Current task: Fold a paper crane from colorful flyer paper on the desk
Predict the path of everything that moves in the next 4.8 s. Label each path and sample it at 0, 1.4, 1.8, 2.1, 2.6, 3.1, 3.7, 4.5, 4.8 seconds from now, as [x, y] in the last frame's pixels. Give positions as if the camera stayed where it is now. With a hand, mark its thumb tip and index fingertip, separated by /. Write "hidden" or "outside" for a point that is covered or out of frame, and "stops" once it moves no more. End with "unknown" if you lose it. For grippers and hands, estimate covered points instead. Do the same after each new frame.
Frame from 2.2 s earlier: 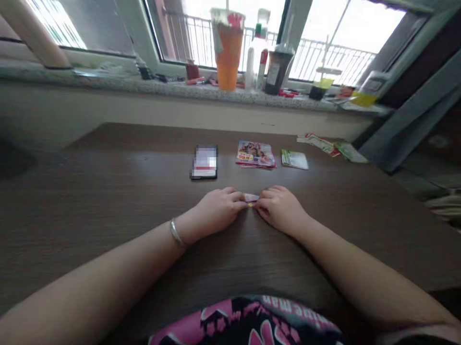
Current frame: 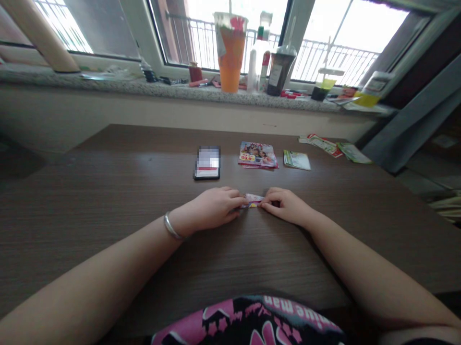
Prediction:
folded colorful flyer paper: [253, 200] [244, 205] [244, 199] [244, 196] [242, 193] [243, 189] stops
left hand: [238, 214]/[248, 206] [242, 205]/[244, 204] [242, 203]/[244, 198] [240, 200]/[240, 200] [238, 198]/[235, 199] [240, 195]/[237, 195] [242, 190]/[236, 193] stops
right hand: [262, 205]/[261, 210] [257, 207]/[249, 202] [251, 205]/[247, 199] [250, 202]/[248, 199] [246, 199]/[247, 198] [248, 193]/[250, 194] [249, 190]/[252, 193] stops

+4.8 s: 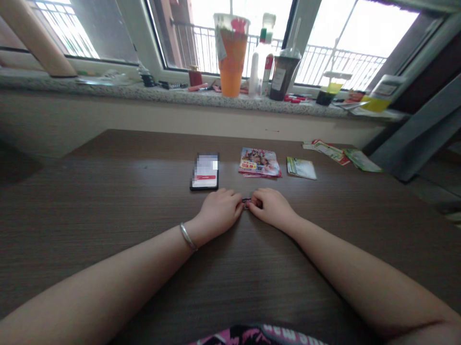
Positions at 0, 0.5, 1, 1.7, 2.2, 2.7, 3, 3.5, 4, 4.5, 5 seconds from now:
left hand: [242, 204]/[237, 206] [242, 206]/[236, 206] [238, 208]/[237, 208] [241, 216]/[247, 207] [243, 223]/[250, 204] [246, 227]/[248, 207] [245, 228]/[245, 209] [238, 226]/[238, 213] [234, 221]/[234, 217] [237, 216]/[246, 207] [238, 214]/[243, 210]
right hand: [249, 204]/[255, 208] [249, 204]/[257, 208] [248, 204]/[257, 208] [251, 201]/[258, 206] [253, 201]/[260, 206] [253, 211]/[251, 210] [253, 210]/[253, 210] [256, 209]/[252, 210] [260, 214]/[250, 210] [259, 211]/[254, 213] [256, 210]/[254, 213]

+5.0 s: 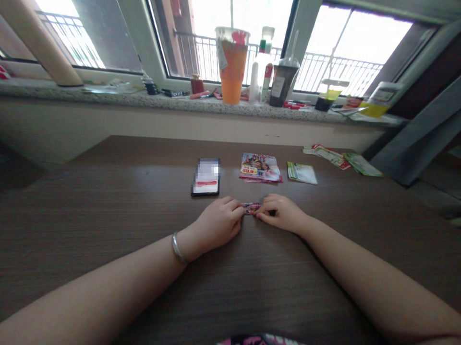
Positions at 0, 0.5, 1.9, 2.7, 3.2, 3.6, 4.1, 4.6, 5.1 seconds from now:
left hand: [240, 219]/[245, 215] [242, 212]/[242, 212] [245, 204]/[245, 206] [244, 205]/[244, 205] [245, 208]/[242, 204] [243, 207]/[243, 207] [244, 208]/[245, 205] [243, 209]/[243, 209] [241, 208]/[242, 209]
right hand: [257, 215]/[256, 218] [251, 215]/[251, 213] [252, 203]/[252, 206] [251, 203]/[251, 204] [249, 206]/[249, 205] [249, 208]/[249, 206] [251, 207]/[251, 206] [255, 207]/[256, 208] [259, 207]/[256, 208]

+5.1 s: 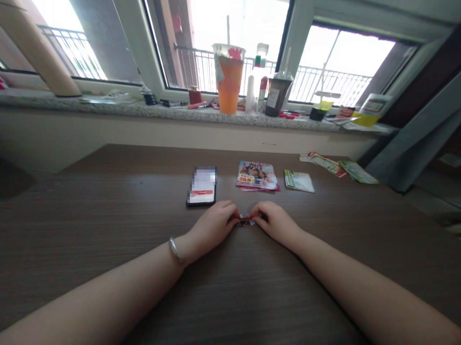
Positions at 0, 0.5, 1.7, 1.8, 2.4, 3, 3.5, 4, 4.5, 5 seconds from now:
folded colorful flyer paper: [245, 219] [245, 221] [244, 225] [244, 225] [244, 224] [243, 226] [244, 227] [250, 220] [246, 228] [245, 231]
left hand: [236, 220]/[237, 221] [236, 217]/[240, 222] [238, 222]/[241, 223] [238, 222]/[241, 223] [240, 226]/[240, 227] [239, 229]/[242, 228] [238, 231]/[244, 226] [243, 234]/[249, 231] [244, 235]/[251, 226] [243, 237]/[249, 223]
right hand: [255, 219]/[252, 219] [256, 220]/[251, 223] [249, 222]/[249, 222] [249, 223]/[249, 222] [249, 228]/[249, 226] [251, 231]/[251, 233] [253, 234]/[250, 234] [255, 223]/[255, 223] [253, 229]/[249, 220] [247, 231]/[249, 219]

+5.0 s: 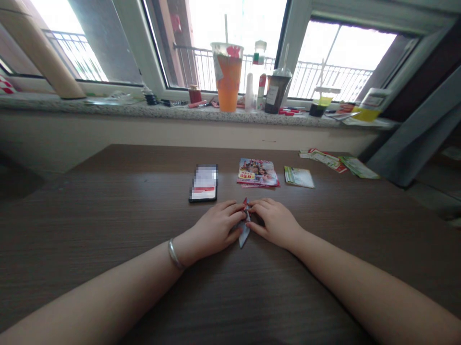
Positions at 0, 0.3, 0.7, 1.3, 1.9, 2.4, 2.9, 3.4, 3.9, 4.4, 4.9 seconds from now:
left hand: [243, 229]/[249, 216] [243, 230]/[247, 219] [244, 230]/[248, 210] [242, 224]/[242, 223] [237, 223]/[242, 221] [238, 218]/[242, 217] [237, 218]/[242, 217] [238, 223]/[243, 217] [239, 222]/[240, 218] [239, 219]/[238, 218] [238, 218]/[240, 218]
right hand: [248, 224]/[249, 213] [248, 224]/[246, 207] [248, 226]/[244, 211] [248, 227]/[247, 222] [249, 230]/[245, 225] [250, 224]/[247, 221] stops

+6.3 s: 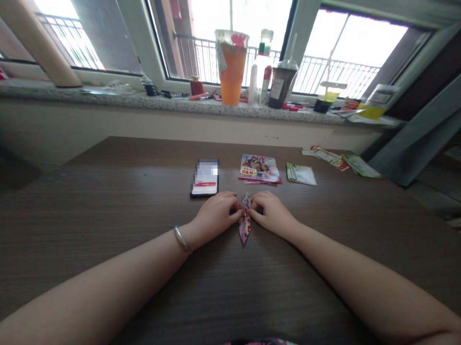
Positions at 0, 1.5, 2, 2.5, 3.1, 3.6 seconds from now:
left hand: [242, 212]/[237, 214] [243, 214]/[247, 209] [240, 217]/[246, 215] [240, 217]/[246, 214] [241, 215]/[245, 209] [243, 218]/[243, 206]
right hand: [248, 211]/[254, 214] [249, 211]/[250, 209] [249, 211]/[249, 210] [249, 210]/[250, 209] [246, 215]/[246, 209] [248, 215]/[248, 212]

